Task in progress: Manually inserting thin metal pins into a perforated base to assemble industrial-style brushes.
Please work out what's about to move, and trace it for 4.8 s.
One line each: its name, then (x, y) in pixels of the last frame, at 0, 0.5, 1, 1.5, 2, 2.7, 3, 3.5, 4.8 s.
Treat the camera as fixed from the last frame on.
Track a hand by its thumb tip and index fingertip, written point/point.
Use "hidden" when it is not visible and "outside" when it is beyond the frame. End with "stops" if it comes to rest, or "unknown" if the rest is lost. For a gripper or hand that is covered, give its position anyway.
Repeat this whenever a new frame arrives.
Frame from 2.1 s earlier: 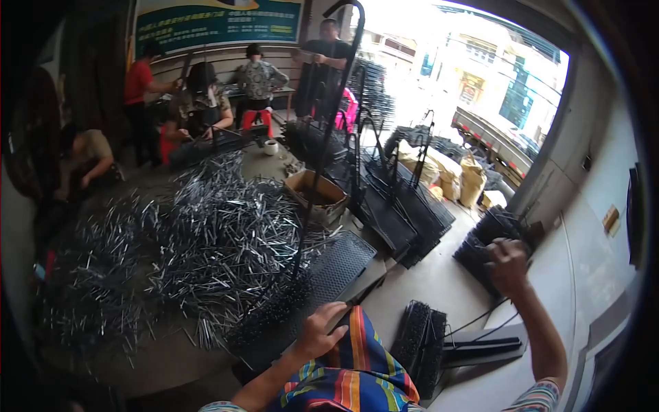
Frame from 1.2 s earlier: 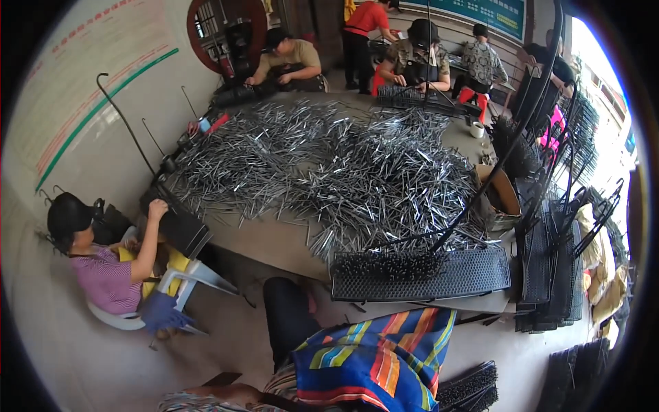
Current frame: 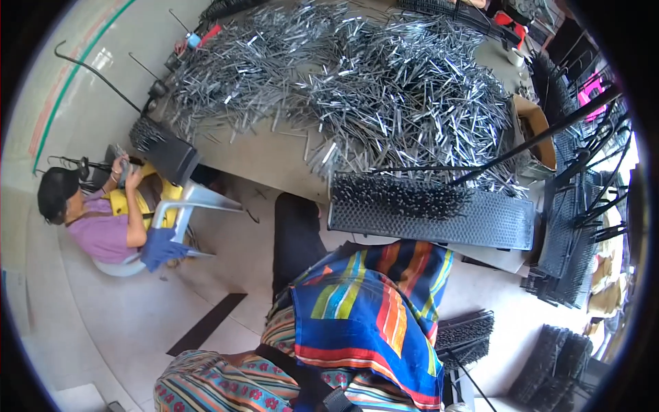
bundle of thin metal pins: hidden hidden hidden hidden hidden hidden hidden (345, 121) (364, 89)
left hand: (253, 358)/(251, 356) (263, 339)/(262, 337) (343, 152)/(345, 139) (345, 166)/(342, 139) (344, 122)/(349, 110) (345, 138)/(371, 127) (340, 143)/(359, 128) (345, 135)/(365, 118) (377, 90)/(372, 80)
right hand: (419, 338)/(418, 335) (423, 327)/(421, 325) (446, 325)/(444, 324) (431, 289)/(432, 287) (431, 286)/(431, 284) (429, 284)/(429, 282) (428, 280)/(428, 277) (423, 276)/(426, 269) (404, 111)/(385, 112)

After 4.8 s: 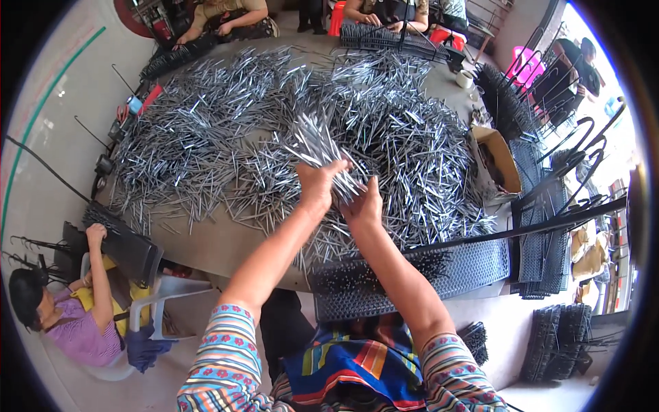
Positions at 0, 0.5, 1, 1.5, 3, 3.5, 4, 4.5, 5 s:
black perforated base with hooked rod: (414, 276) (414, 276) (414, 276) (414, 276) (412, 277) (399, 263) (407, 260) (412, 256) (412, 256)
bundle of thin metal pins: (327, 160) (323, 167) (324, 173) (309, 219) (272, 278) (300, 311) (309, 311) (365, 337) (352, 320)
left hand: (344, 162)/(336, 150) (332, 158)/(325, 154) (338, 175)/(337, 171) (306, 231)/(322, 224) (286, 286)/(287, 271) (315, 316)/(314, 314) (329, 321)/(327, 306) (370, 361)/(375, 345) (361, 333)/(362, 325)
right hand: (372, 176)/(351, 179) (342, 191)/(331, 197) (338, 178)/(336, 178) (320, 174)/(311, 175) (399, 282)/(397, 273) (494, 268)/(502, 269) (484, 281)/(501, 266) (379, 324)/(354, 315) (373, 322)/(372, 321)

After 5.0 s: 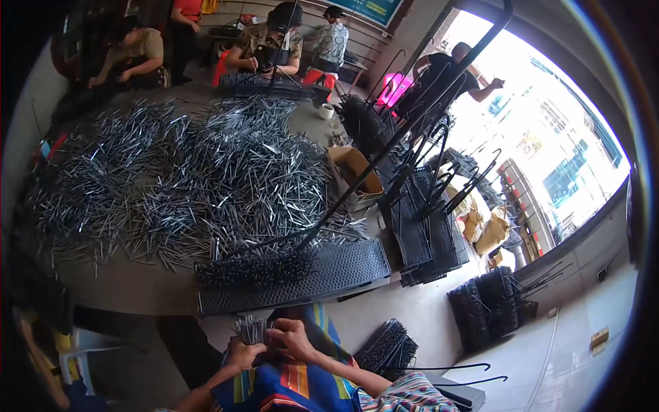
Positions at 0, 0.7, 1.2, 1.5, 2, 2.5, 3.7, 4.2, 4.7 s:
bundle of thin metal pins: (251, 335) (241, 344) (227, 329) (230, 324) (235, 324) (236, 323) (215, 333) (210, 328) (212, 328)
left hand: (265, 347)/(263, 340) (253, 354)/(250, 349) (243, 337)/(240, 329) (246, 329)/(245, 324) (252, 332)/(249, 326) (253, 332)/(250, 325) (229, 336)/(231, 339) (226, 332)/(224, 330) (228, 334)/(226, 332)
right hand: (269, 330)/(269, 331) (286, 311)/(284, 311) (259, 281)/(256, 277) (257, 278)/(255, 274) (254, 282)/(251, 278) (249, 280)/(247, 274) (225, 287)/(223, 284) (214, 288)/(212, 285) (205, 284)/(203, 281)

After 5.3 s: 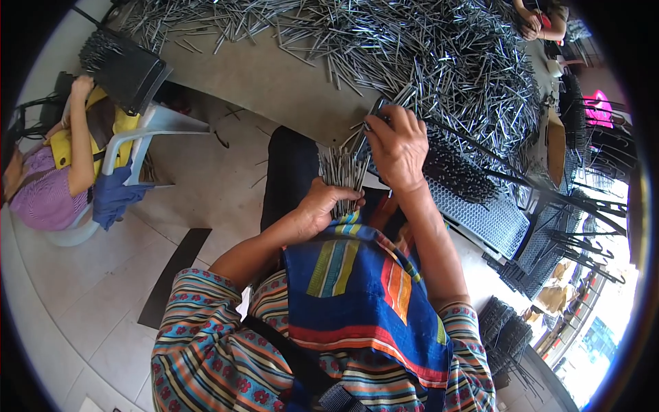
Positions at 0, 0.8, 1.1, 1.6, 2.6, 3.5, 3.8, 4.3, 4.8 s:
bundle of thin metal pins: (343, 178) (341, 178) (344, 176) (349, 178) (353, 180) (355, 179) (356, 178) (354, 178) (359, 180)
left hand: (359, 195)/(357, 192) (356, 197)/(358, 192) (360, 193)/(358, 188) (365, 195)/(364, 191) (370, 194)/(368, 192) (371, 196)/(369, 189) (370, 196)/(370, 188) (375, 194)/(374, 188) (376, 198)/(379, 187)
right hand: (373, 133)/(371, 119) (375, 109)/(377, 104) (390, 140)/(392, 139) (383, 138)/(384, 132) (410, 148)/(415, 145) (398, 144)/(401, 137) (398, 154)/(401, 146) (403, 162)/(404, 163) (392, 171)/(390, 168)

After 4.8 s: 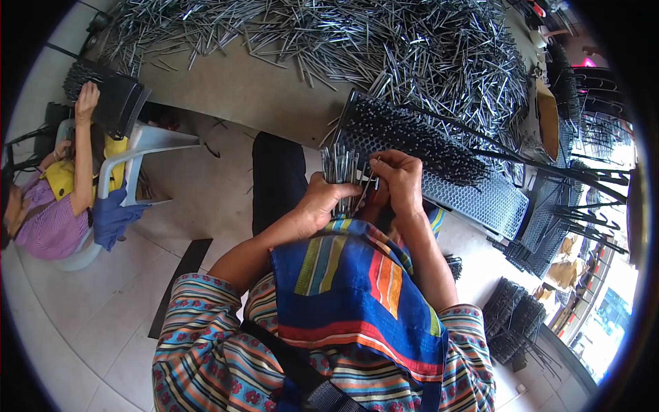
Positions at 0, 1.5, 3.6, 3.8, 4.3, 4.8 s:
bundle of thin metal pins: (341, 175) (342, 177) (349, 175) (354, 178) stops
right hand: (373, 162)/(371, 159) (385, 161)/(386, 155) (398, 143)/(400, 135) (388, 163)/(391, 155) (423, 154)/(424, 149) (407, 164)/(412, 156)

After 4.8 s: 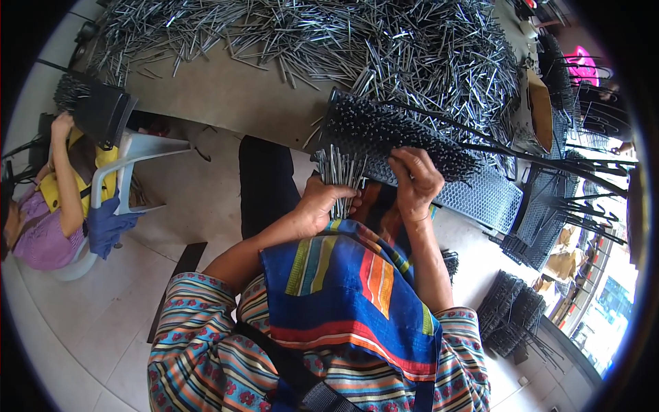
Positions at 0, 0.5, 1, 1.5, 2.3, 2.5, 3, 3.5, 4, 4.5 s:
bundle of thin metal pins: (340, 177) (342, 179) (344, 180) (345, 179) (343, 183) (341, 183) (344, 183) (343, 183) (313, 177) (318, 178)
left hand: (356, 193)/(356, 187) (359, 195)/(359, 185) (359, 198)/(360, 185) (360, 198)/(361, 187) (359, 197)/(360, 191) (357, 197)/(358, 192) (360, 200)/(361, 196) (363, 201)/(365, 188) (331, 185)/(332, 182) (336, 185)/(338, 182)
right hand: (392, 161)/(396, 153) (384, 181)/(383, 171) (396, 154)/(397, 146) (385, 142)/(386, 134) (417, 157)/(421, 153) (417, 154)/(420, 151) (404, 153)/(410, 150) (365, 182)/(368, 179) (371, 144)/(371, 141) (354, 137)/(356, 132)

